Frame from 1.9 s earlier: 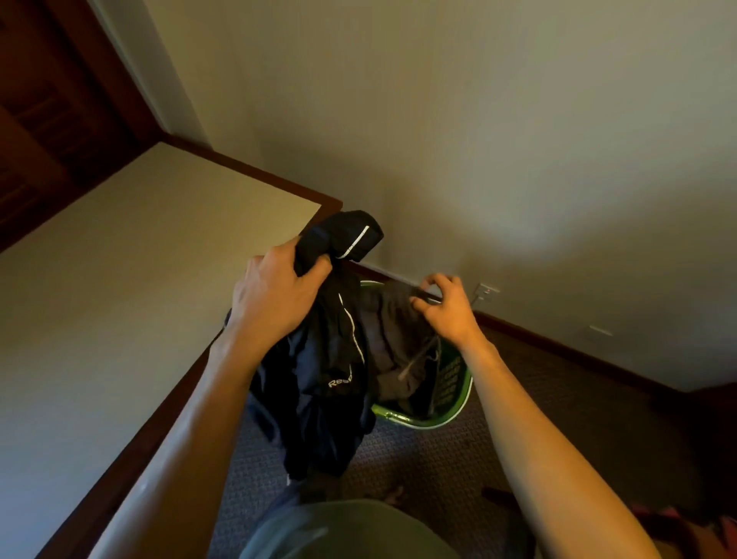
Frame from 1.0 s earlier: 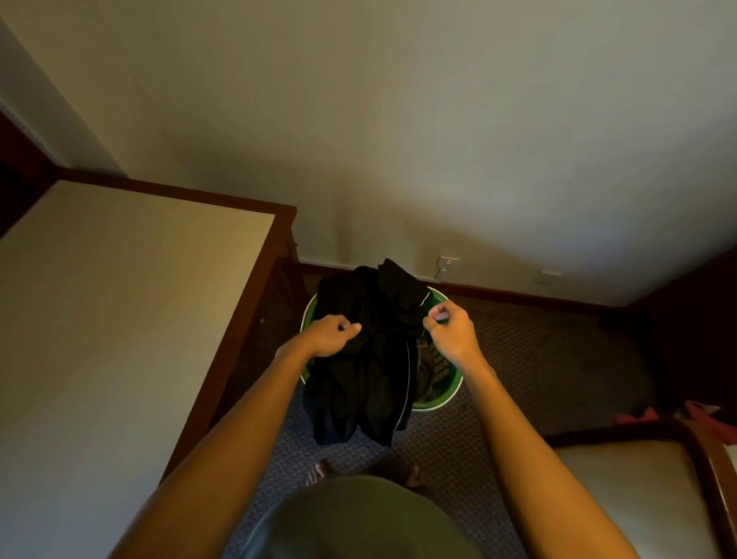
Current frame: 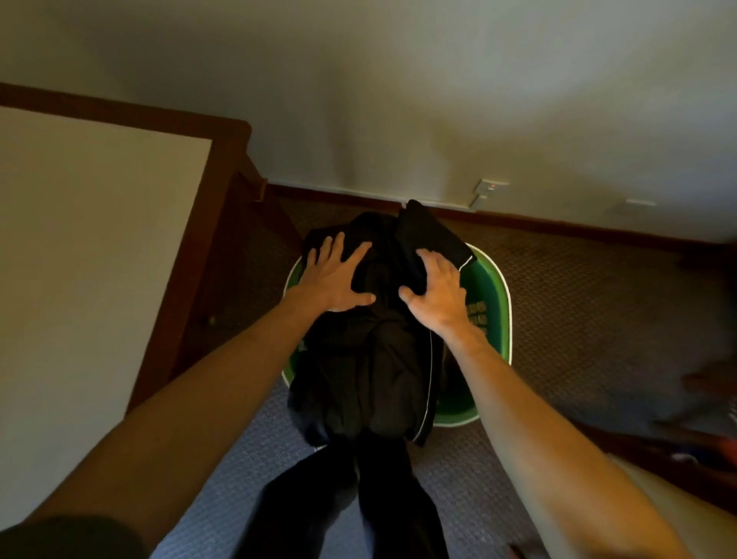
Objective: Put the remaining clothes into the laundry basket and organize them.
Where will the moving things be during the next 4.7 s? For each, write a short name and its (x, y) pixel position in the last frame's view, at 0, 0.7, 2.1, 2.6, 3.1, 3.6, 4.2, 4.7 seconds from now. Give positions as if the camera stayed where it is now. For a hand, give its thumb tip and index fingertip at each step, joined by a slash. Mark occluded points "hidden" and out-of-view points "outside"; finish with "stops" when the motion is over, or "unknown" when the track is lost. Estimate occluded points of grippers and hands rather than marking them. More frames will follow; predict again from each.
black garment with white piping: (374, 323) (379, 317) (358, 356) (352, 404) (378, 373) (385, 351) (381, 319) (377, 306)
left hand: (376, 297)/(366, 238) (385, 317)/(360, 311) (335, 395)/(325, 363) (322, 405)/(330, 397) (356, 328)/(352, 298) (386, 420)/(380, 403) (380, 340)/(376, 307) (377, 335)/(373, 309)
right hand: (401, 287)/(420, 249) (382, 318)/(394, 303) (402, 394)/(417, 400) (397, 403)/(403, 405) (418, 313)/(423, 293) (409, 430)/(407, 411) (379, 339)/(386, 311) (377, 337)/(386, 316)

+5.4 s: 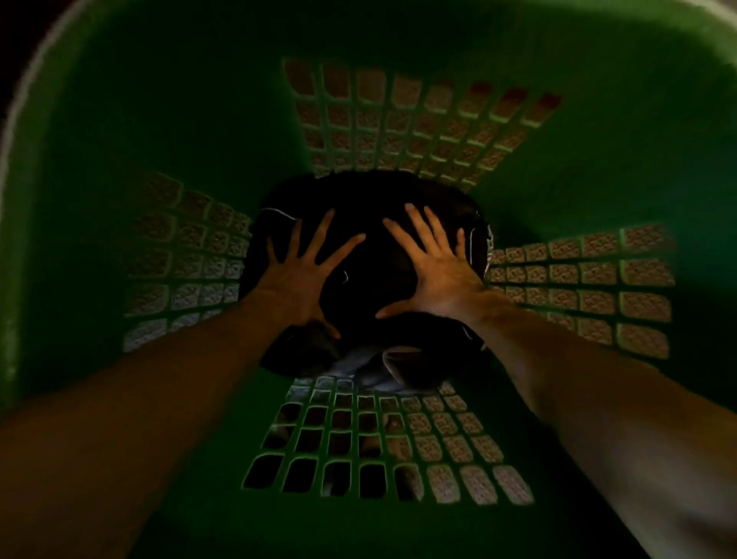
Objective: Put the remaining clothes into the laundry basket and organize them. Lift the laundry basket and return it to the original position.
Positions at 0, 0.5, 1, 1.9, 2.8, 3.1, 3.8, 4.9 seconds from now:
black garment with white piping: (371, 256) (372, 275) (375, 272) (379, 292) stops
green laundry basket with white handles: (380, 282) (380, 282) (380, 282) (450, 341) hidden hidden hidden hidden
left hand: (343, 338)/(357, 233) (300, 412)/(343, 284) (310, 389)/(346, 264) outside/(17, 341) unknown
right hand: (378, 316)/(387, 219) (421, 421)/(402, 286) (405, 396)/(397, 281) outside unknown

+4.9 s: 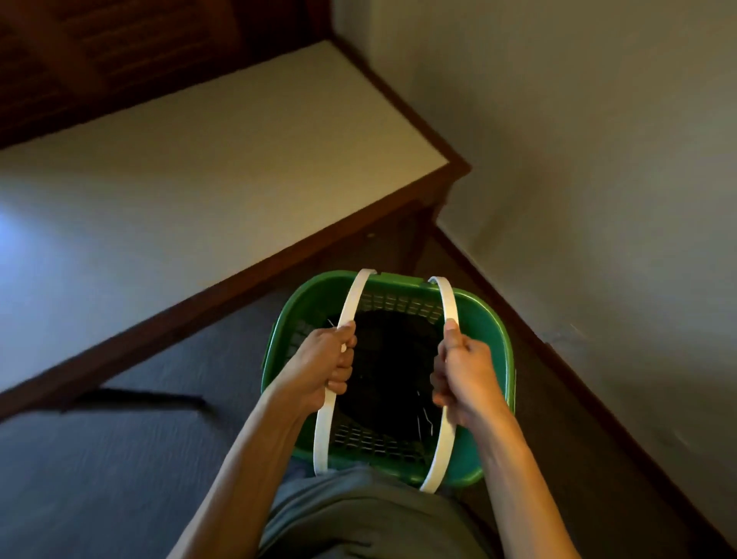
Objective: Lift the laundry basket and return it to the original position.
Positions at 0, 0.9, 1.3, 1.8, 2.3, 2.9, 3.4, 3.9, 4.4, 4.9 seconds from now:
green laundry basket with white handles: (388, 377) outside outside outside outside outside outside outside outside outside
left hand: (353, 324)/(351, 345) outside outside outside outside outside outside outside outside outside
right hand: (451, 322)/(440, 351) outside outside outside outside outside outside outside outside outside

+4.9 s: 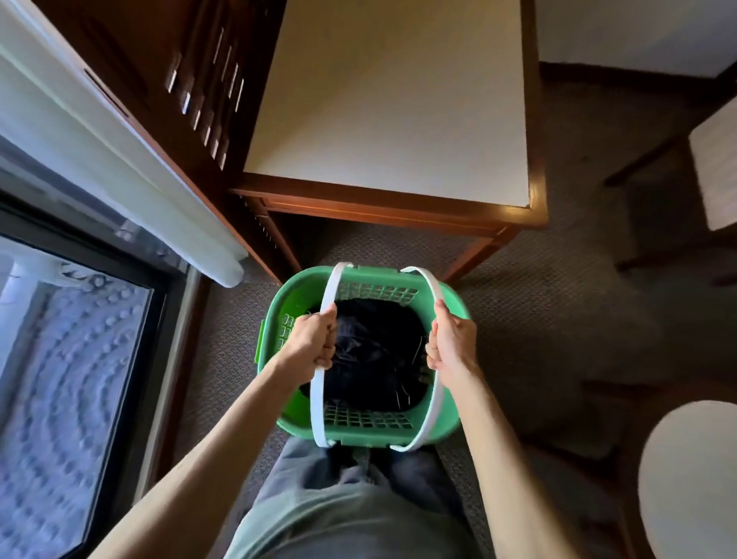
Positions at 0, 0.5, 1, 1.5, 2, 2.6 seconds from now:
green laundry basket with white handles: (365, 356) (376, 321) (370, 313) (367, 315) (367, 321) (374, 312)
left hand: (334, 306)/(324, 328) (345, 281)/(342, 295) (340, 281)/(337, 296) (305, 292)/(307, 260) (315, 297)/(281, 281) (303, 280)/(296, 258)
right hand: (437, 301)/(440, 330) (425, 274)/(427, 297) (412, 274)/(409, 298) (430, 302)/(436, 274) (434, 307)/(452, 300) (453, 300)/(461, 296)

